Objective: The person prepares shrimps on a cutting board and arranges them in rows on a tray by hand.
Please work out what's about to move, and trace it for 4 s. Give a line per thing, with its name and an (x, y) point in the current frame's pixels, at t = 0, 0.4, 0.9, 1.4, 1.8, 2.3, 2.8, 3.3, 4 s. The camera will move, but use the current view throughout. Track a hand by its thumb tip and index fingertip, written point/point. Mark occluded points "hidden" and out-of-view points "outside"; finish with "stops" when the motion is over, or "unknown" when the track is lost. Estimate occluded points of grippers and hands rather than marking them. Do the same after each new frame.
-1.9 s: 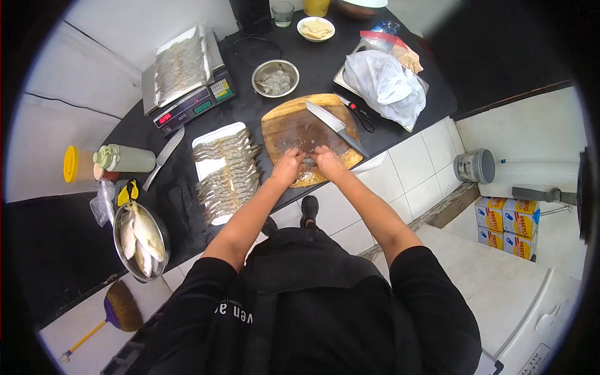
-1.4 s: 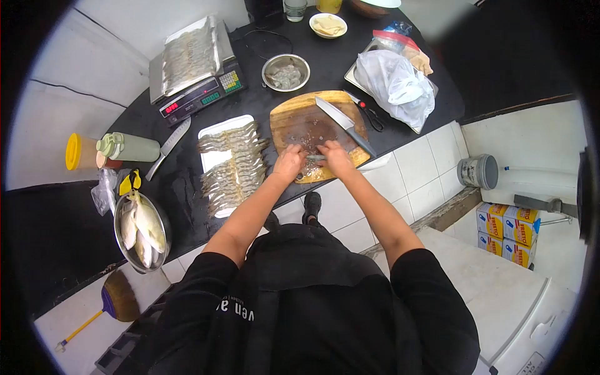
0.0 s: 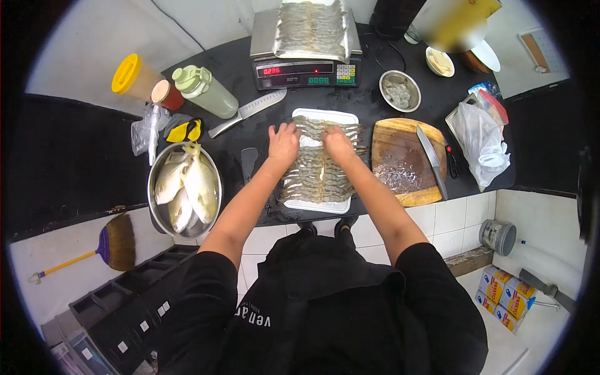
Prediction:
raw grey shrimp: hidden (316, 134) (404, 180) (408, 182) (407, 181) (409, 181) (408, 180) (409, 180) (400, 177)
left hand: (296, 139)/(298, 136) (307, 137)/(308, 134) (395, 180)/(397, 176) (407, 186)/(407, 183) (405, 183)/(405, 182) (405, 183)/(405, 183) (404, 183)/(408, 182) (405, 185)/(404, 183) (395, 180)/(399, 178)
right hand: (326, 142)/(324, 140) (329, 141)/(329, 136) (410, 190)/(412, 178) (409, 186)/(409, 183) (411, 187)/(408, 186) (410, 186)/(410, 185) (412, 187)/(409, 186) (409, 186)/(408, 184) (400, 183)/(401, 177)

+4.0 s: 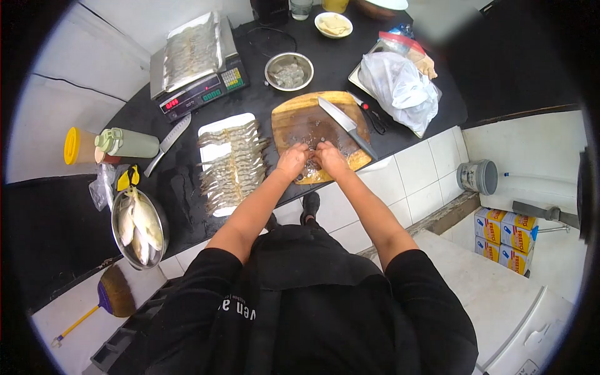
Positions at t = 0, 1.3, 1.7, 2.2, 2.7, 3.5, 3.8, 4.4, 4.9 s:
raw grey shrimp: (312, 154) (211, 143) hidden hidden hidden hidden hidden hidden hidden
raw grey shrimp: hidden hidden (216, 144) (316, 156) (320, 154) (326, 155) (326, 154) (317, 156) (316, 157)
left hand: (306, 159)/(310, 155) (201, 156)/(203, 155) (209, 145)/(210, 144) (304, 160)/(304, 155) (316, 160)/(318, 156) (323, 161)/(323, 156) (324, 159)/(323, 159) (310, 159)/(310, 156) (304, 161)/(305, 159)
right hand: (315, 160)/(314, 154) (228, 143)/(229, 141) (227, 143)/(227, 140) (327, 162)/(326, 150) (321, 160)/(323, 159) (327, 160)/(325, 155) (330, 159)/(330, 157) (324, 162)/(323, 152) (328, 162)/(326, 153)

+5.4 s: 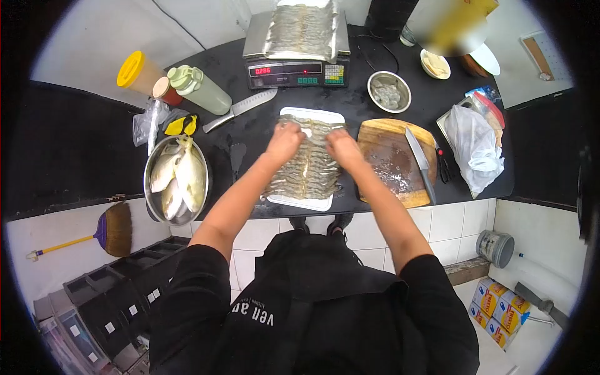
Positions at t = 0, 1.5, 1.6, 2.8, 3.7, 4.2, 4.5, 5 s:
left hand: (300, 143)/(303, 140) (381, 180)/(382, 176) (381, 183)/(382, 178) (390, 185)/(389, 183) (394, 187)/(393, 187) (395, 187)/(393, 187) (387, 183)/(387, 182) (383, 181)/(381, 180)
right hand: (328, 145)/(329, 140) (396, 185)/(397, 180) (396, 190)/(398, 182) (393, 188)/(394, 183) (396, 188)/(396, 185) (399, 187)/(398, 187) (400, 190)/(400, 183) (399, 186)/(401, 183)

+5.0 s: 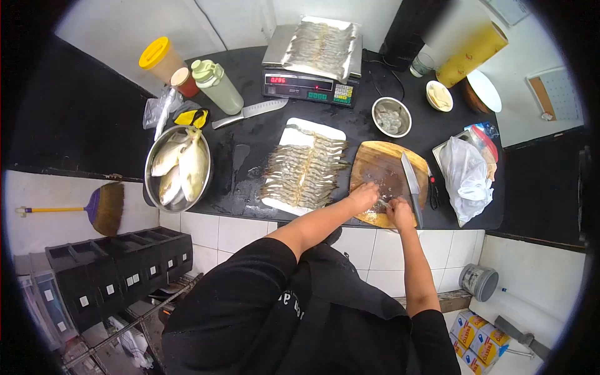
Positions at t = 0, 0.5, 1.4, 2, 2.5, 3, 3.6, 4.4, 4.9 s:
raw grey shrimp: (382, 201) (305, 137) hidden hidden hidden hidden hidden hidden hidden
raw grey shrimp: hidden (300, 130) (302, 124) (383, 196) (389, 200) (390, 198) (383, 194) (343, 156) (300, 129)
left hand: (374, 199)/(373, 198) (293, 141)/(296, 138) (296, 126)/(297, 126) (371, 197)/(371, 196) (385, 204)/(383, 203) (386, 204)/(389, 201) (378, 199)/(379, 197) (326, 153)/(329, 150) (285, 126)/(289, 125)
right hand: (389, 207)/(391, 204) (318, 147)/(319, 144) (312, 133)/(311, 127) (386, 208)/(388, 199) (388, 205)/(389, 200) (389, 204)/(388, 203) (383, 200)/(384, 198) (358, 163)/(358, 159) (315, 133)/(315, 132)

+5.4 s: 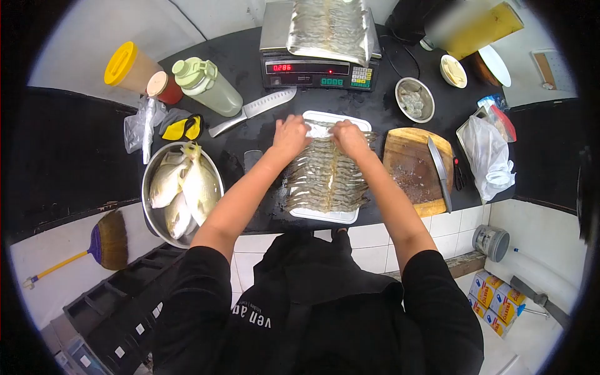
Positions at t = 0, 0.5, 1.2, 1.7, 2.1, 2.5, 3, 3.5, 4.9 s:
raw grey shrimp: (317, 140) (318, 131) (318, 128) (318, 128) (318, 128) (318, 128) hidden hidden hidden
raw grey shrimp: hidden hidden (320, 144) (318, 144) (317, 144) (317, 136) (320, 131) (318, 132) hidden
left hand: (307, 135)/(309, 127) (303, 137)/(304, 135) (308, 148)/(306, 146) (304, 142)/(303, 141) (303, 141)/(302, 141) (305, 134)/(304, 133) (313, 130)/(311, 126) (306, 154)/(304, 149) (306, 142)/(304, 141)
right hand: (334, 134)/(334, 133) (330, 139)/(332, 135) (335, 147)/(333, 143) (335, 144)/(334, 143) (335, 146)/(335, 144) (334, 140)/(333, 137) (333, 136)/(331, 132) (332, 151)/(332, 150) (335, 148)/(333, 144)

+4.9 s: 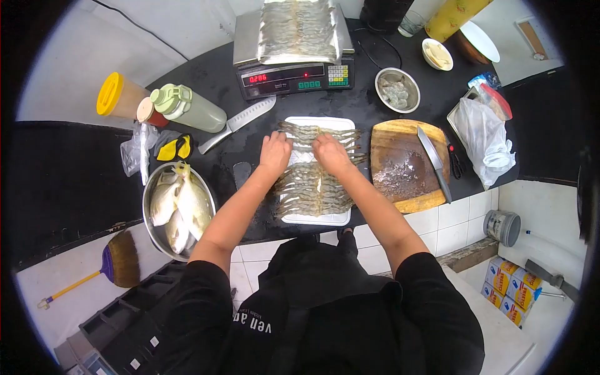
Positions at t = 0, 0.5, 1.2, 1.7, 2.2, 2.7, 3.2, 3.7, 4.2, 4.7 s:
raw grey shrimp: hidden (301, 165) (301, 149) (301, 149) hidden hidden hidden hidden hidden hidden
raw grey shrimp: hidden hidden hidden (301, 169) (301, 157) (301, 155) hidden hidden hidden hidden
raw grey shrimp: hidden hidden hidden hidden hidden (302, 175) (301, 160) (301, 161) hidden hidden
raw grey shrimp: hidden hidden hidden hidden hidden hidden hidden (302, 182) (302, 166) (301, 167)
left hand: (288, 148)/(287, 147) (291, 167)/(290, 163) (288, 147)/(288, 144) (291, 170)/(289, 169) (288, 159)/(288, 155) (290, 177)/(288, 175) (288, 155)/(287, 151) (289, 181)/(289, 179) (289, 164)/(288, 159) (289, 182)/(288, 181)
right hand: (319, 151)/(316, 147) (319, 168)/(318, 165) (318, 154)/(317, 149) (315, 170)/(315, 167) (318, 161)/(316, 157) (317, 179)/(316, 174) (317, 163)/(315, 157) (313, 185)/(315, 181) (316, 173)/(315, 166) (316, 183)/(314, 179)

